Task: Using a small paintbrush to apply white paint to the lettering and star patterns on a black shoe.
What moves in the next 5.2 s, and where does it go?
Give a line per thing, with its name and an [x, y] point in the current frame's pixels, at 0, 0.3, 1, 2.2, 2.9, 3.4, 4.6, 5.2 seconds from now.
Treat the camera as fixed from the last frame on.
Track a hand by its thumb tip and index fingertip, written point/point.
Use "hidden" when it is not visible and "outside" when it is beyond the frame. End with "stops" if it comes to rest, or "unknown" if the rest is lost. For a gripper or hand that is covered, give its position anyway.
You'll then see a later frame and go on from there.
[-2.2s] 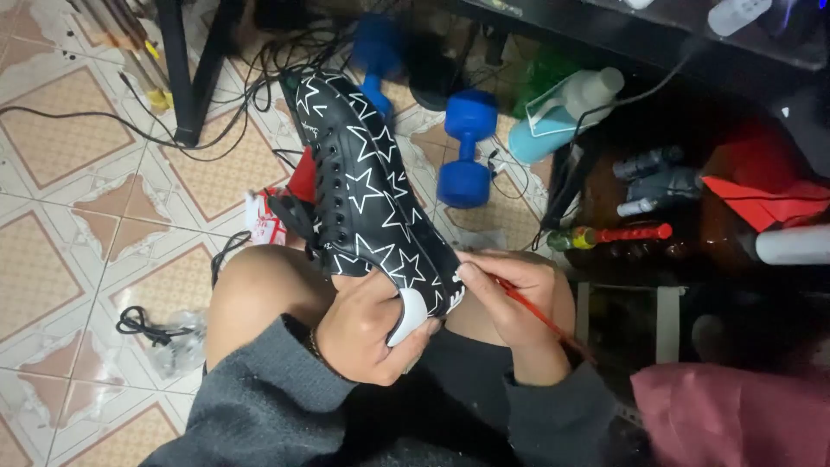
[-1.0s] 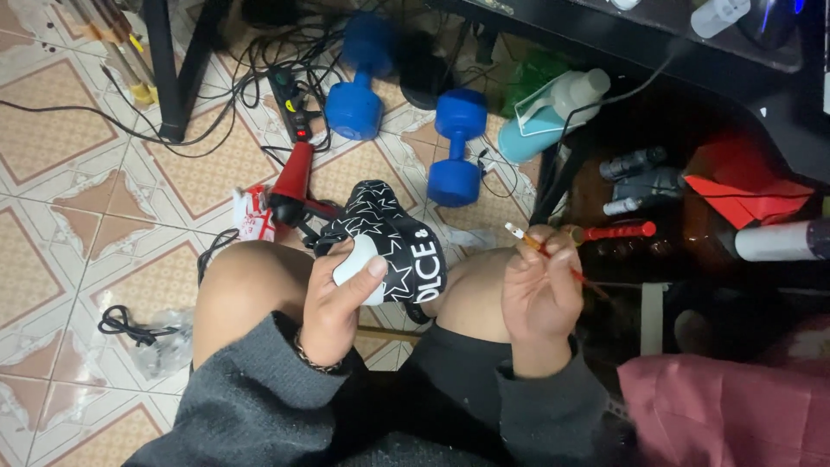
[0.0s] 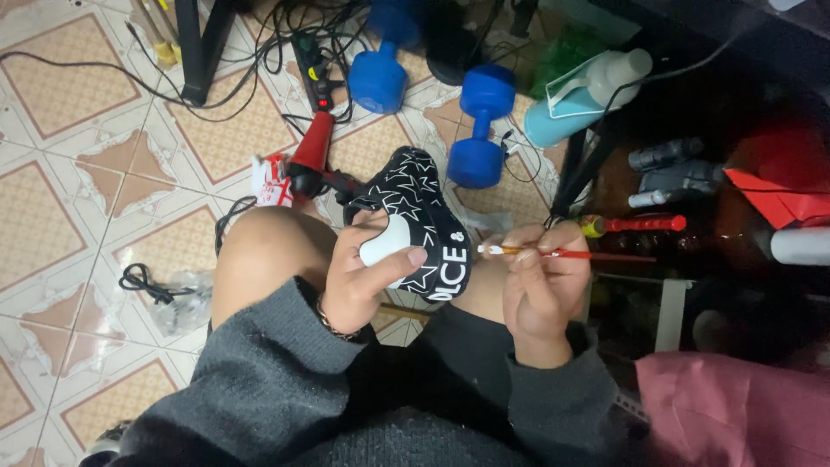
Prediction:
black sneaker with white stars: [415, 221] [413, 213] [411, 204] stops
left hand: [428, 248]/[400, 280] [423, 266]/[423, 253] [429, 267]/[425, 252] [434, 253]/[420, 272] [432, 255]/[418, 274] [433, 250]/[415, 274] [430, 253]/[415, 276] [429, 257]/[416, 275]
right hand: [527, 248]/[548, 249] [513, 248]/[537, 253] [496, 251]/[525, 257] stops

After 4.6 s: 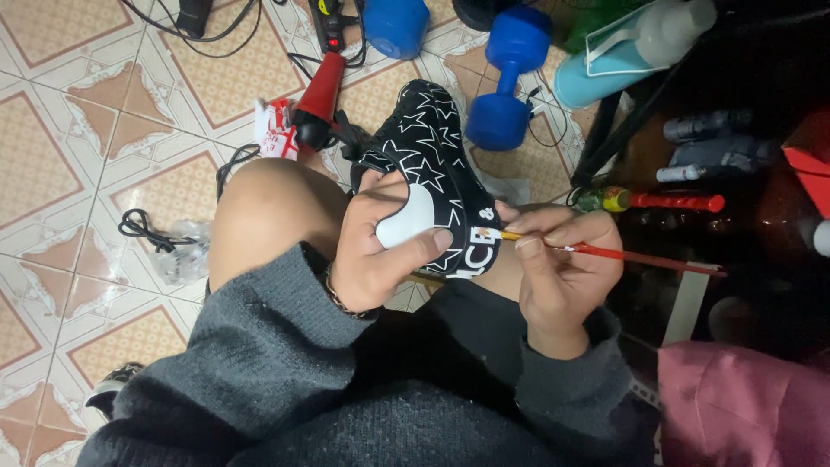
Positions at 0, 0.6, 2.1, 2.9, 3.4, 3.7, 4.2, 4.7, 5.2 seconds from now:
left hand: [451, 232]/[431, 255] [449, 236]/[432, 254] [441, 247]/[437, 238] [453, 233]/[429, 255] [454, 232]/[432, 257] [449, 234]/[428, 258] [441, 250]/[443, 238] [452, 232]/[425, 259] [454, 229]/[422, 257]
right hand: [523, 232]/[557, 243] [528, 232]/[559, 241] [539, 234]/[564, 242] [539, 236]/[565, 244] [536, 235]/[561, 243] [538, 237]/[563, 245] [540, 239]/[568, 245] [528, 242]/[560, 249] [524, 240]/[557, 249]

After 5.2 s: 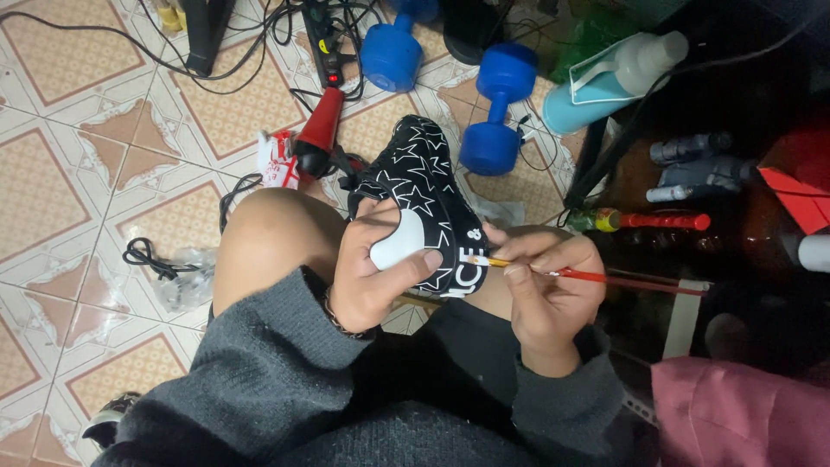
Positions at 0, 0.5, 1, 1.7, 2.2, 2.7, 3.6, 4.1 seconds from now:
black sneaker with white stars: [419, 201] [418, 201] [419, 200] [419, 204] [415, 203] [413, 210] [440, 230] [471, 185]
red-handled paintbrush: [584, 275] [583, 275] [583, 274] [586, 274] [583, 276] [578, 284] outside outside
left hand: [444, 251]/[415, 278] [442, 249]/[414, 278] [441, 252]/[413, 279] [436, 268]/[409, 241] [433, 270]/[432, 255] [430, 274]/[433, 263] [437, 258]/[445, 237] [493, 187]/[477, 179]
right hand: [511, 260]/[542, 268] [511, 259]/[542, 266] [513, 256]/[541, 265] [513, 258]/[538, 267] [511, 263]/[539, 261] [504, 273]/[530, 271] outside outside

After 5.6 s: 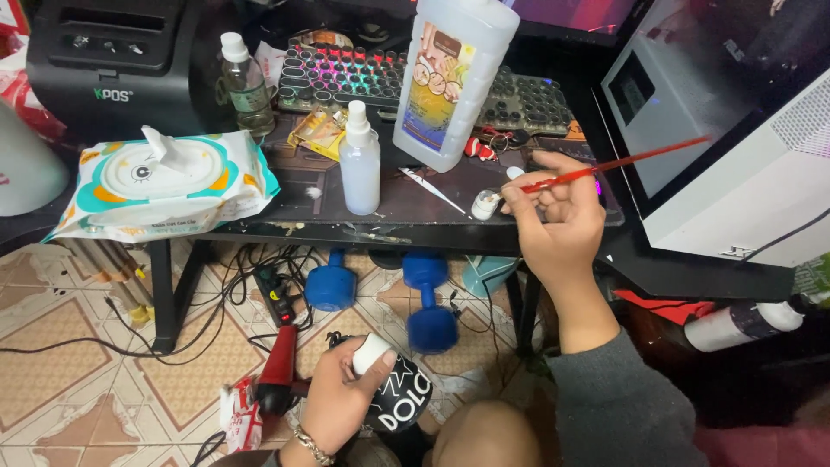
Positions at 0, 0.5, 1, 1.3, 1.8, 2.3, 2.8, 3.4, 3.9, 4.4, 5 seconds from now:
black sneaker with white stars: [389, 387] [381, 385] [380, 376] stops
red-handled paintbrush: [599, 167] [604, 292] [500, 373] [501, 386] [503, 400] [500, 403] stops
left hand: [390, 360]/[389, 365] [384, 344]/[379, 358] [393, 338]/[385, 352] stops
right hand: [511, 191]/[542, 158] [552, 278]/[580, 291] [464, 377]/[477, 366] [460, 390]/[474, 384] [451, 401]/[471, 393] [440, 401]/[459, 395] [438, 399]/[458, 394] [436, 402]/[456, 397] [441, 399]/[460, 392] [440, 393]/[464, 390] [445, 391]/[466, 391]

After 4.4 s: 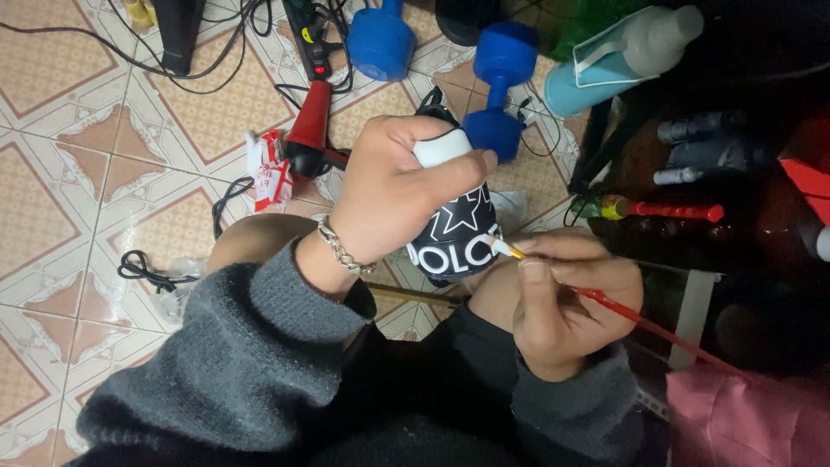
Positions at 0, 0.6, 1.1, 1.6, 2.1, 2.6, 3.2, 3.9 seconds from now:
black sneaker with white stars: [453, 209] [453, 209] [454, 208] [454, 207] [454, 207] [455, 208] [452, 208] [433, 179]
red-handled paintbrush: [620, 310] [623, 310] [609, 317] [607, 324] [608, 333] [610, 331] [609, 334] [702, 297]
left hand: [483, 167]/[466, 187] [482, 167]/[467, 184] [482, 166]/[471, 183] [481, 164]/[469, 181] [481, 164]/[469, 181] [480, 164]/[465, 183] [478, 164]/[467, 178] [437, 111]/[428, 133]
right hand: [531, 261]/[570, 269] [538, 261]/[573, 271] [518, 271]/[546, 277] [516, 272]/[551, 275] [512, 272]/[549, 278] [511, 270]/[554, 278] [508, 276]/[539, 283] [654, 239]/[700, 255]

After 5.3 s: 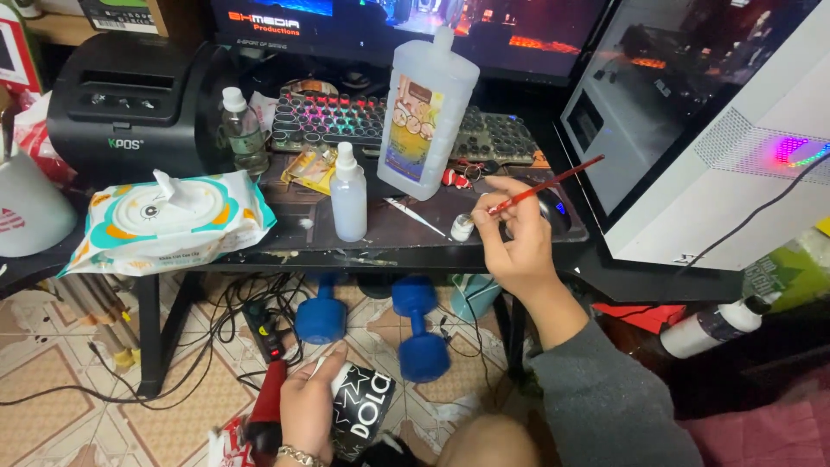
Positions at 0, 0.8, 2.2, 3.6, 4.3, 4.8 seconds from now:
black sneaker with white stars: [357, 405] [358, 408] [363, 400] [362, 365] stops
red-handled paintbrush: [534, 191] [531, 189] [611, 212] [496, 431] [495, 440] [495, 440]
left hand: [338, 355]/[342, 369] [346, 360]/[345, 371] [337, 358]/[345, 358] [331, 372]/[335, 376] stops
right hand: [479, 215]/[490, 180] [479, 215]/[489, 180] [541, 198]/[564, 206] [439, 419]/[464, 416] [435, 422]/[461, 415] [443, 424]/[465, 415]

